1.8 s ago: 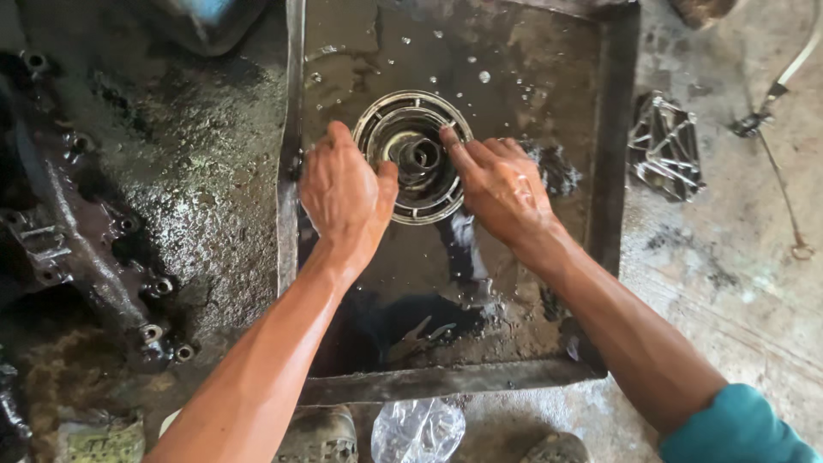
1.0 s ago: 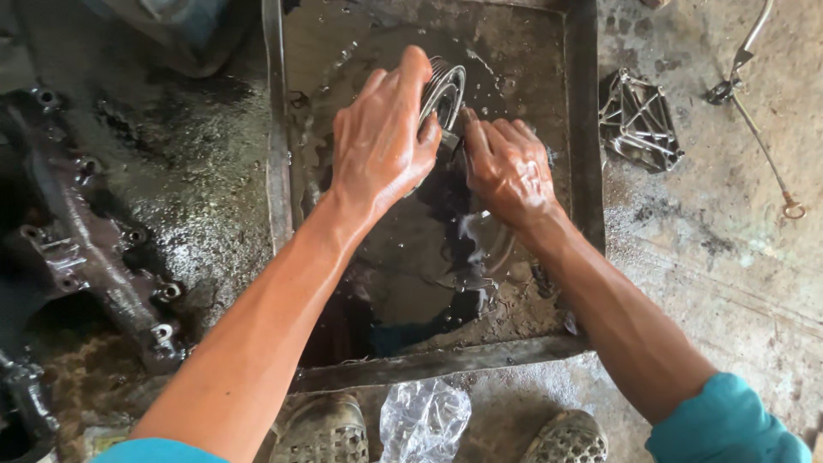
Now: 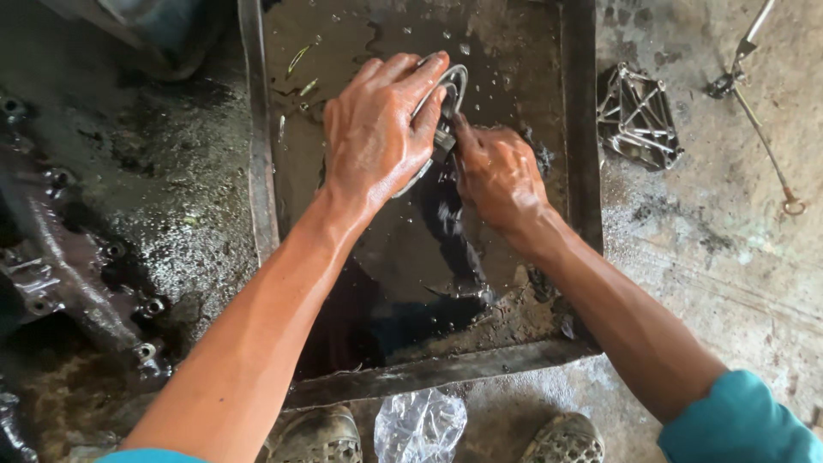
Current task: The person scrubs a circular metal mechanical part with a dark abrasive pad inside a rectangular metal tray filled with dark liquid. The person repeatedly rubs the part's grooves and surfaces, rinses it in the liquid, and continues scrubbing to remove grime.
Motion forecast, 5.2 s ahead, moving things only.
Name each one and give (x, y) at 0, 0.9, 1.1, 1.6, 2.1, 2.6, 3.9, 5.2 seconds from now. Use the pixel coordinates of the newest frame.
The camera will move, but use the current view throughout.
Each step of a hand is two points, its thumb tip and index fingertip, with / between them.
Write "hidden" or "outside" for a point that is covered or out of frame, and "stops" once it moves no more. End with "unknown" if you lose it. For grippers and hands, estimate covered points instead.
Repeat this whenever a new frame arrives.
round grooved metal pulley: (431, 122) (432, 130) (435, 128) (432, 127) (439, 121) (413, 127) (460, 115) (492, 137)
worn brownish abrasive pad: (444, 139) (441, 141) (443, 140) (440, 145) (442, 146) (435, 147) (455, 136) (531, 163)
left hand: (439, 93)/(442, 54) (435, 93)/(438, 58) (435, 92)/(439, 56) (434, 98)/(439, 63) (439, 103)/(445, 67) (389, 94)/(383, 48) (471, 82)/(477, 53) (503, 93)/(519, 64)
right hand: (465, 155)/(459, 114) (473, 161)/(461, 108) (463, 161)/(461, 131) (469, 151)/(446, 108) (459, 158)/(441, 123) (445, 170)/(441, 162) (475, 147)/(459, 113) (638, 302)/(646, 291)

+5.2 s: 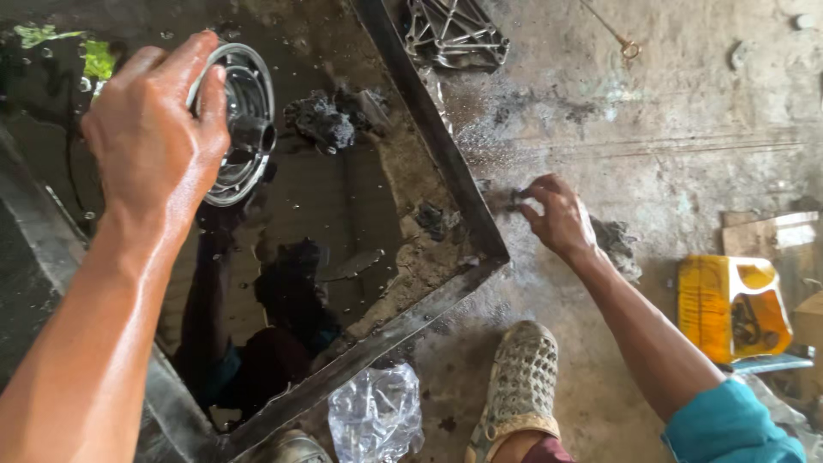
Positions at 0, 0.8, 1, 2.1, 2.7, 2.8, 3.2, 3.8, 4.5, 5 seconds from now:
round grooved metal pulley: (235, 125) (191, 129) (191, 123) (193, 122) (188, 123) (186, 123) (196, 119) stops
small dark grey abrasive pad: (518, 198) (287, 167) (295, 160) (185, 130) (207, 128) (212, 128) (203, 159) (213, 163) (195, 167) (200, 167)
left hand: (212, 74)/(208, 35) (158, 77)/(141, 41) (163, 76)/(147, 40) (179, 70)/(168, 31) (178, 74)/(170, 36) (177, 72)/(169, 34) (177, 74)/(174, 41) (178, 75)/(178, 42) (182, 80)/(183, 52) (181, 68)/(183, 41)
right hand: (520, 206)/(523, 192) (339, 181)/(301, 174) (344, 171)/(316, 171) (253, 146)/(235, 117) (288, 161)/(260, 140) (304, 164)/(267, 139) (245, 246)/(220, 181) (271, 225)/(243, 175) (225, 251)/(216, 183) (229, 251)/(226, 181)

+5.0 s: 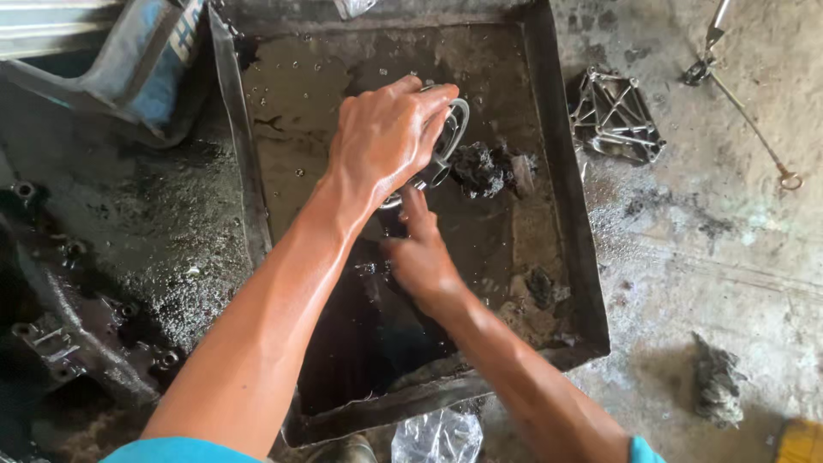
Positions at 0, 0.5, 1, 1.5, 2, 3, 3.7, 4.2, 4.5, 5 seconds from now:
round grooved metal pulley: (433, 147) (433, 150) (433, 153) (420, 161) (429, 160) (435, 165) (444, 164) (445, 165) (455, 147) (465, 139)
small dark grey abrasive pad: (417, 183) (418, 182) (427, 183) (408, 196) (407, 190) (403, 198) hidden hidden hidden hidden
left hand: (446, 107)/(453, 87) (441, 110)/(448, 90) (443, 114)/(450, 92) (430, 133)/(430, 92) (450, 122)/(455, 109) (451, 120)/(456, 113) (458, 137)/(456, 141) (448, 175)/(423, 124) (456, 162)/(446, 120) (487, 116)/(461, 103)
right hand: (389, 253)/(406, 194) (399, 251)/(400, 189) (448, 221)/(428, 181) (384, 269)/(390, 203) (400, 247)/(392, 192) (422, 257)/(406, 199) (388, 259)/(400, 189) (456, 230)/(442, 182) (454, 227)/(440, 175) (414, 231)/(415, 170)

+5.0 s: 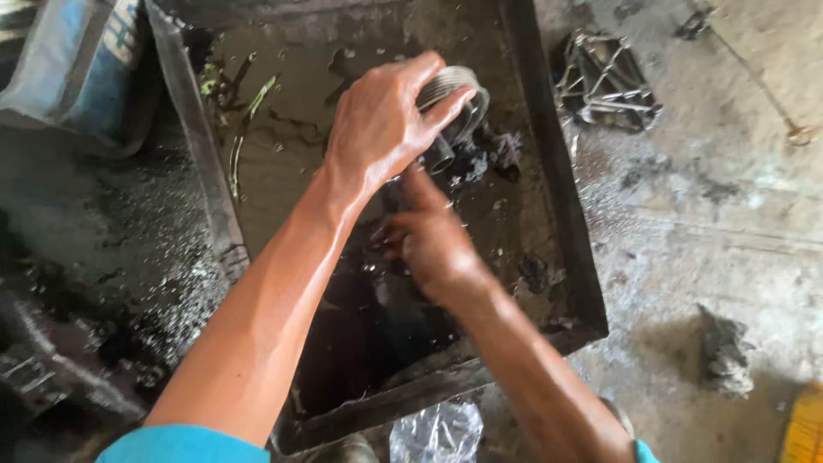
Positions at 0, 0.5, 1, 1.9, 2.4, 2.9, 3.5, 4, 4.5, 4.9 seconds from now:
round grooved metal pulley: (445, 121) (447, 115) (436, 118) (427, 123) (372, 189) (386, 177) (409, 160) (414, 163) (414, 164) (421, 161)
small dark grey abrasive pad: hidden (418, 161) (411, 166) (404, 169) hidden hidden (402, 196) (406, 203) (404, 204) (425, 186)
left hand: (468, 93)/(438, 79) (459, 96)/(429, 83) (447, 92)/(424, 77) (437, 91)/(409, 83) (380, 170)/(358, 115) (385, 170)/(373, 130) (436, 128)/(412, 103) (443, 139)/(432, 119) (446, 147)/(432, 126) (452, 145)/(436, 119)
right hand: (397, 224)/(395, 155) (419, 225)/(414, 173) (404, 224)/(398, 165) (416, 231)/(399, 176) (363, 279)/(343, 218) (386, 254)/(369, 176) (414, 270)/(393, 205) (424, 259)/(401, 209) (409, 263)/(395, 199) (435, 246)/(420, 203)

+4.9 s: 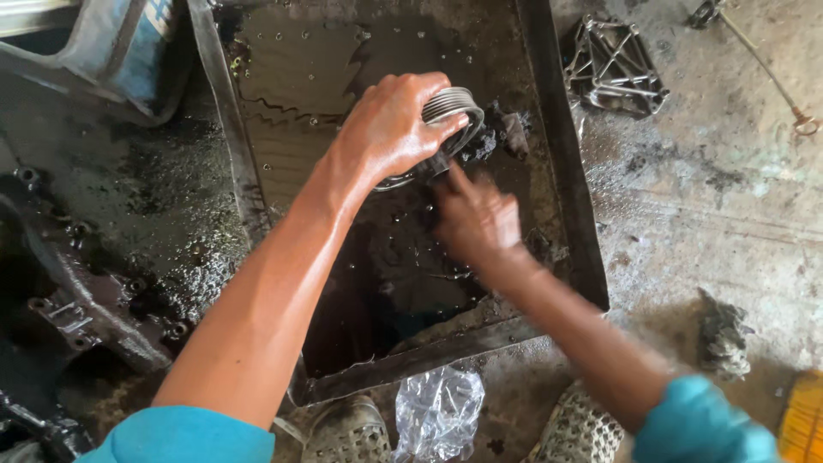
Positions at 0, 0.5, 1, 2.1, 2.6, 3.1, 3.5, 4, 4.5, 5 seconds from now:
round grooved metal pulley: (435, 136) (416, 134) (417, 121) (427, 100) (424, 115) (464, 89) (438, 111) (410, 137) (404, 138) (405, 133)
small dark grey abrasive pad: (438, 167) (434, 158) (430, 148) (428, 146) (421, 150) (415, 153) (410, 156) (422, 141) (417, 144) (416, 156)
left hand: (463, 120)/(450, 98) (447, 144)/(433, 111) (440, 100)/(423, 81) (447, 76)/(413, 78) (455, 91)/(426, 62) (489, 76)/(470, 60) (476, 82)/(450, 72) (466, 61)/(408, 80) (449, 75)/(410, 79) (444, 83)/(408, 98)
right hand: (446, 225)/(433, 183) (433, 194)/(412, 145) (451, 202)/(428, 165) (428, 207)/(420, 159) (451, 150)/(428, 121) (481, 165)/(466, 151) (406, 212)/(398, 162) (453, 177)/(428, 131) (441, 186)/(435, 174) (387, 220)/(381, 178)

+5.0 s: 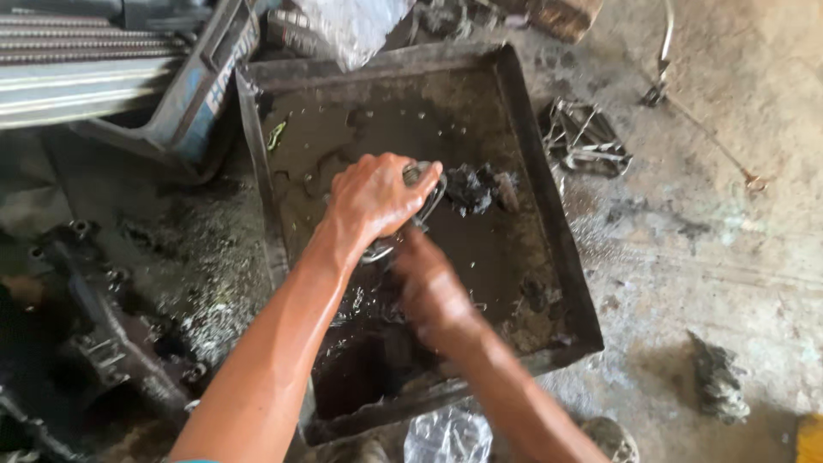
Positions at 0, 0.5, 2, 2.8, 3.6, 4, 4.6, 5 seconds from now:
round grooved metal pulley: (406, 208) (406, 214) (405, 217) (402, 220) (402, 213) (409, 215) (423, 213) (419, 218)
small dark grey abrasive pad: (419, 225) (418, 234) (453, 274) (429, 241) (400, 250) (403, 249) (421, 242) (435, 228)
left hand: (436, 171)/(409, 181) (441, 172)/(414, 171) (431, 174)/(405, 178) (426, 169)/(399, 174) (424, 171)/(408, 178) (428, 168)/(406, 172) (454, 175)/(426, 171) (454, 179)/(424, 173)
right hand: (393, 280)/(388, 245) (433, 274)/(421, 246) (462, 267)/(459, 256) (422, 245)/(433, 235) (397, 267)/(393, 246) (409, 285)/(394, 243) (420, 301)/(418, 250) (455, 272)/(439, 240)

